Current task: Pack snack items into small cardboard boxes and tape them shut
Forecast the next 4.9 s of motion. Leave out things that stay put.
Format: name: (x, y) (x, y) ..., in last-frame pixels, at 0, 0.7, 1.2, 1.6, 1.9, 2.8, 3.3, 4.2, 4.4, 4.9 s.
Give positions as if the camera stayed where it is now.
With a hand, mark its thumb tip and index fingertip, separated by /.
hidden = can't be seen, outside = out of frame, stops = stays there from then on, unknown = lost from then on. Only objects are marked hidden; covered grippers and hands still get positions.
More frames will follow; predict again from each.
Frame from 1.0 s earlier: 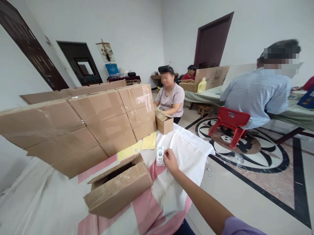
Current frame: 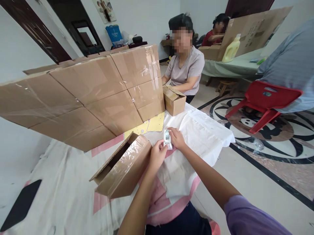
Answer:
left hand: (167, 146)/(166, 143) (172, 137)/(164, 141) (169, 146)/(166, 152) (166, 150)/(167, 154) (161, 155)/(162, 155) (123, 174)/(113, 159) (122, 187)/(118, 167) stops
right hand: (170, 130)/(166, 131) (170, 130)/(166, 131) (170, 130)/(167, 131) (170, 130)/(167, 130) (171, 138)/(167, 136) (150, 173)/(151, 177) (120, 162)/(125, 164) (124, 163)/(129, 161) (124, 162)/(130, 160) (127, 146)/(130, 142)

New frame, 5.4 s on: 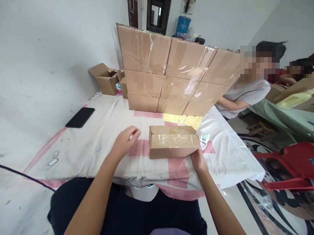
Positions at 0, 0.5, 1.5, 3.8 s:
small taped cardboard box: (174, 142) (173, 142) (174, 141) (222, 109)
left hand: (140, 133)/(141, 134) (132, 141)/(128, 145) stops
right hand: (199, 145)/(193, 136) (197, 145)/(190, 138) (197, 145)/(190, 138) (213, 115)/(228, 111)

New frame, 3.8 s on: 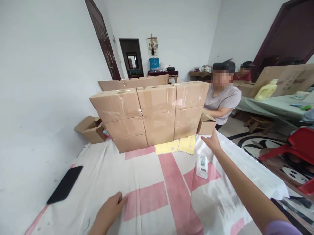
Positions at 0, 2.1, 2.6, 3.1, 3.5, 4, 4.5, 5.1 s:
small taped cardboard box: (92, 130) hidden hidden hidden (133, 183) (150, 184) (157, 199) (155, 190)
pink and white pouch: (106, 133) (124, 198) (176, 182) (166, 182) (174, 186) (185, 162) (143, 199) (146, 189)
right hand: (200, 136)/(211, 127) (122, 179)/(122, 183) (153, 190)/(149, 180) (171, 189)/(163, 173) (181, 189)/(171, 179) (194, 169)/(184, 152) (142, 201)/(136, 185) (156, 191)/(144, 183)

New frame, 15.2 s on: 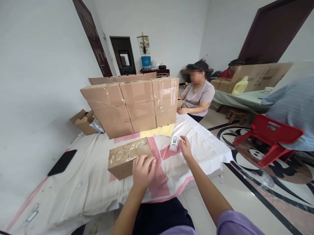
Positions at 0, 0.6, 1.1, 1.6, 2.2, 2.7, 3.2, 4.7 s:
right hand: (181, 141)/(180, 139) (179, 139)/(178, 137) (179, 139)/(178, 137) (178, 139)/(178, 137) (178, 139)/(178, 137) (180, 139)/(179, 136) (158, 154)/(156, 153) (138, 142)/(140, 144)

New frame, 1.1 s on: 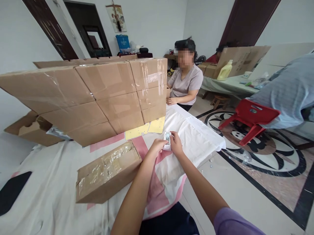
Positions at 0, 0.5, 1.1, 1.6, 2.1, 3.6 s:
left hand: (169, 140)/(168, 144) (172, 141)/(167, 144) (169, 148)/(168, 151) (166, 152)/(168, 155) (147, 171)/(151, 170) (123, 172)/(121, 163)
right hand: (171, 136)/(170, 133) (171, 136)/(170, 133) (171, 135)/(170, 133) (173, 136)/(172, 132) (149, 171)/(146, 170) (119, 153)/(121, 155)

